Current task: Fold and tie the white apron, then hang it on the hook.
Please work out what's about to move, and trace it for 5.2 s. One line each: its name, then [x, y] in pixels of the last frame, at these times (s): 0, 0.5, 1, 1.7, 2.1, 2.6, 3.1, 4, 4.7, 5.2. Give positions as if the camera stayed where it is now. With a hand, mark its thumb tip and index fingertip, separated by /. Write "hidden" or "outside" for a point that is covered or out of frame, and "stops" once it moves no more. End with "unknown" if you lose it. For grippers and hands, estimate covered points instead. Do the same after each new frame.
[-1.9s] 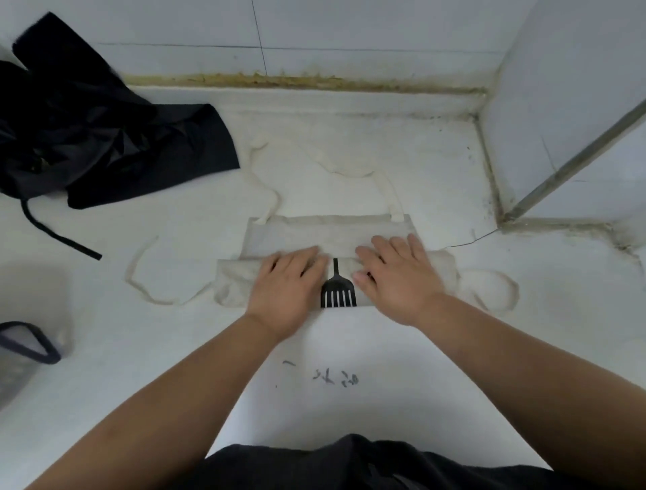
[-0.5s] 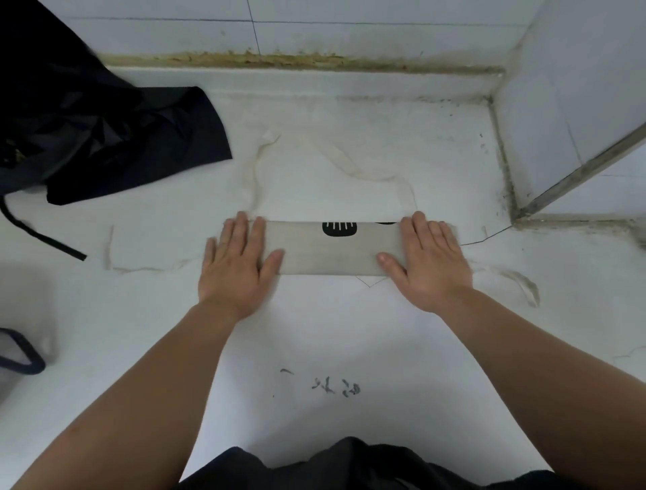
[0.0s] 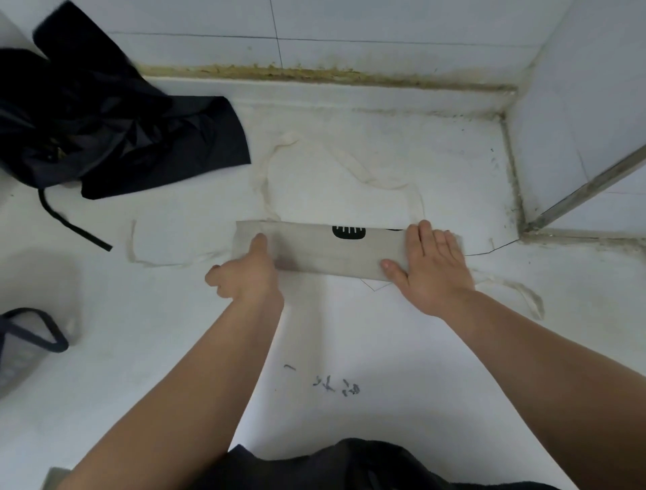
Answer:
white apron with black print: [346, 252] [363, 255] [374, 254] [361, 254] [349, 253] [352, 254] [356, 258] [345, 266] stops
left hand: [257, 236]/[226, 269] [290, 260]/[300, 241] [332, 269]/[322, 236] [327, 259]/[326, 248] [347, 269]/[329, 258] [332, 267]/[338, 253] [353, 261]/[351, 263] [344, 236]/[356, 244] [349, 239]/[343, 263] [348, 229]/[345, 253]
right hand: [386, 257]/[413, 223] [387, 260]/[408, 223] [409, 247]/[473, 227] [403, 260]/[399, 237] [385, 257]/[373, 253] [386, 268]/[373, 249] [353, 247]/[366, 260] [335, 230]/[332, 237] [351, 254]/[344, 262] [353, 240]/[367, 253]

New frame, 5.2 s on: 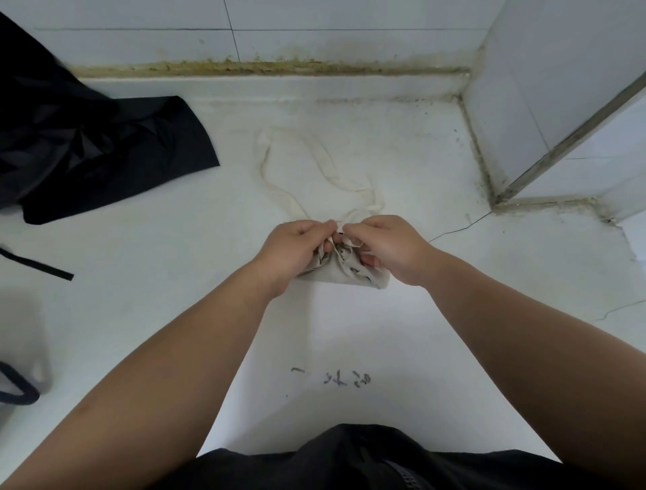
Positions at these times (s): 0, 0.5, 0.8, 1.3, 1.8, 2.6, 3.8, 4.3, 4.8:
white apron with black print: [339, 263] [332, 267] [332, 269] [331, 266] [334, 267] [351, 252] [335, 250] [340, 248] [331, 252]
left hand: [336, 221]/[337, 246] [332, 221]/[332, 240] [330, 229]/[330, 248] [330, 224]/[339, 232] [345, 218]/[348, 226] [333, 221]/[325, 240] [300, 212]/[309, 226] [283, 215]/[296, 229] [287, 213]/[299, 227]
right hand: [342, 232]/[359, 243] [320, 253]/[342, 260] [318, 255]/[329, 253] [317, 245]/[331, 256] [333, 240]/[331, 252] [389, 205]/[404, 191] [364, 233]/[364, 238] [384, 201]/[383, 220] [345, 246]/[340, 244]

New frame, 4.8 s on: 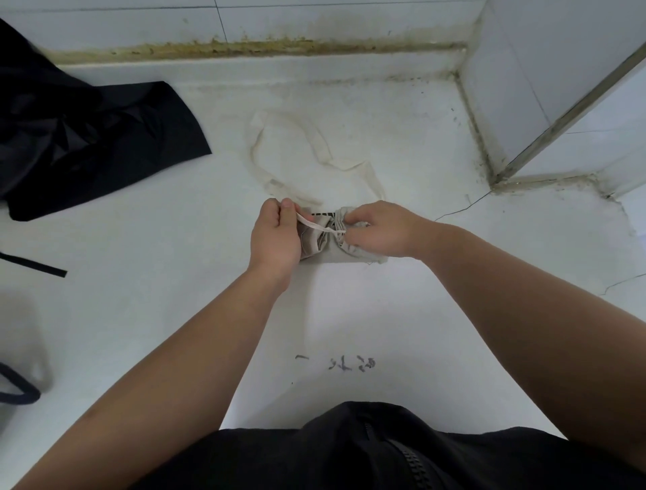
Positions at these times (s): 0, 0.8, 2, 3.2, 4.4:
white apron with black print: [331, 238] [337, 243] [336, 232] [320, 216] [339, 222]
left hand: [284, 200]/[297, 214] [288, 201]/[297, 217] [266, 208]/[271, 223] [263, 223]/[268, 222] [335, 241]/[286, 204]
right hand: [345, 231]/[339, 229] [348, 229]/[362, 243] [373, 225]/[396, 246] [353, 217]/[367, 222] [344, 227]/[375, 213]

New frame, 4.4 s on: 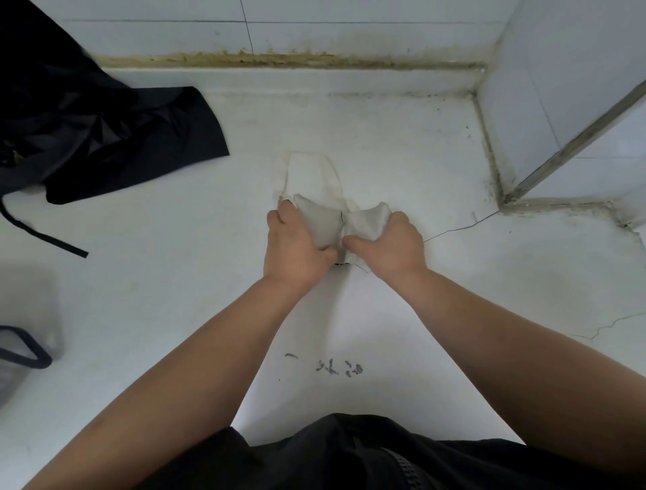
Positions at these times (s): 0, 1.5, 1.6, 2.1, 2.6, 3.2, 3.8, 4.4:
white apron with black print: [341, 228] [333, 286] [334, 289] [346, 303] [343, 295] [337, 292] stops
left hand: [335, 247]/[292, 207] [318, 261]/[334, 268] [321, 260]/[334, 274] [349, 274]/[351, 289] [346, 259]/[330, 288] [332, 250]/[326, 267] [332, 255]/[335, 275] [337, 254]/[327, 278]
right hand: [346, 234]/[378, 224] [344, 258]/[342, 243] [338, 261]/[336, 254] [332, 261]/[333, 262] [367, 155]/[371, 127] [336, 278]/[341, 287] [342, 247]/[330, 242] [338, 266]/[347, 264]

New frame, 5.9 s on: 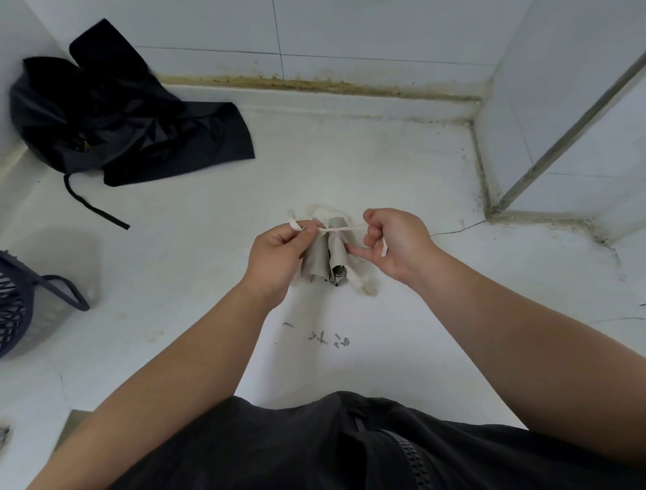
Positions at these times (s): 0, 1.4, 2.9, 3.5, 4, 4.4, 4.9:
white apron with black print: [328, 254] [329, 253] [336, 264] [333, 268] [331, 275] [330, 269] [326, 266]
left hand: [312, 230]/[322, 230] [308, 230]/[320, 239] [333, 241]/[336, 239] [324, 237]/[324, 232] [331, 249]/[332, 243] [312, 249]/[322, 250] [316, 245]/[319, 247]
right hand: [367, 231]/[365, 221] [351, 229]/[357, 242] [336, 225]/[347, 244] [332, 237]/[334, 251] [335, 246]/[338, 256] [350, 230]/[351, 242] [343, 239]/[342, 233]

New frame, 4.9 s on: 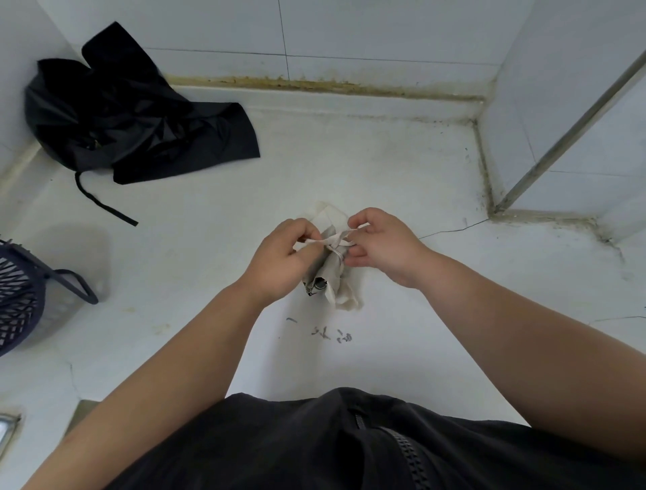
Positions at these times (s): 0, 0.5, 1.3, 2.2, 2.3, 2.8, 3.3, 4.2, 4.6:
white apron with black print: [329, 262] [332, 262] [329, 264] [333, 253] [333, 254] [335, 262] [333, 264] [346, 265] [339, 258]
left hand: [319, 241]/[322, 243] [329, 242]/[328, 246] [323, 231]/[320, 246] [326, 228]/[333, 222] [322, 226]/[332, 224] [325, 246]/[335, 241] [327, 241]/[333, 241] [339, 253]/[341, 238] [311, 243]/[309, 246]
right hand: [346, 236]/[345, 230] [367, 218]/[376, 214] [332, 227]/[335, 242] [356, 217]/[356, 231] [350, 214]/[351, 229] [337, 219]/[346, 234] [339, 239]/[332, 249] [338, 233]/[344, 251] [358, 238]/[358, 247]

